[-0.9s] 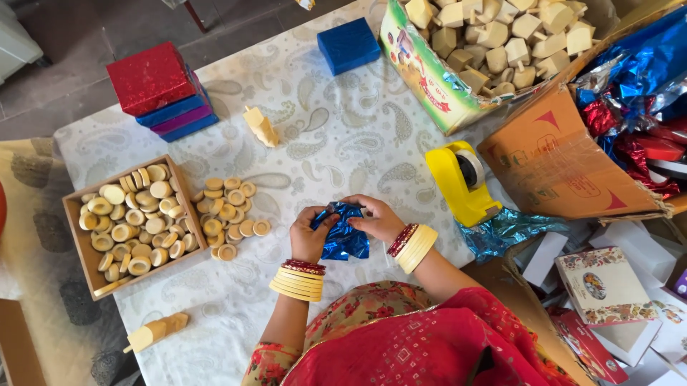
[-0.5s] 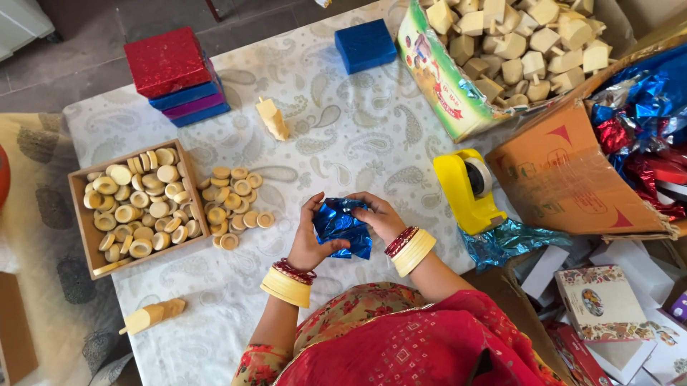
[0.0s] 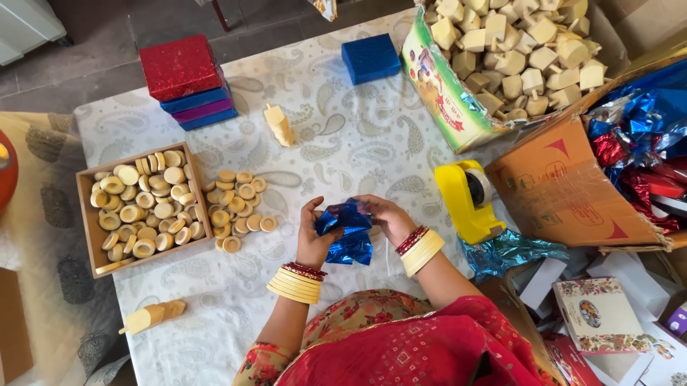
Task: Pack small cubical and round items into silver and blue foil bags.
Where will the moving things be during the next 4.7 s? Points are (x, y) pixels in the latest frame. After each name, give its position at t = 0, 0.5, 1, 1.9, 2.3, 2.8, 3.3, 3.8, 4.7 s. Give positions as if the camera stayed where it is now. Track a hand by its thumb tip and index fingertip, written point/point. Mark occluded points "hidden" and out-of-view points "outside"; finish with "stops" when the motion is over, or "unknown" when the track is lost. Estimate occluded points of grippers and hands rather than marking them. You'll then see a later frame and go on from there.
left hand: (342, 232)/(322, 198) (344, 233)/(325, 201) (348, 231)/(325, 200) (344, 224)/(320, 199) (339, 230)/(318, 201) (330, 239)/(327, 237) (325, 235)/(323, 233) (330, 232)/(331, 229) (337, 232)/(335, 220)
right hand: (370, 202)/(354, 199) (355, 231)/(342, 202) (353, 238)/(334, 209) (351, 226)/(348, 199) (347, 226)/(338, 207) (346, 225)/(337, 207) (343, 225)/(335, 208) (345, 225)/(336, 208) (349, 232)/(346, 213)

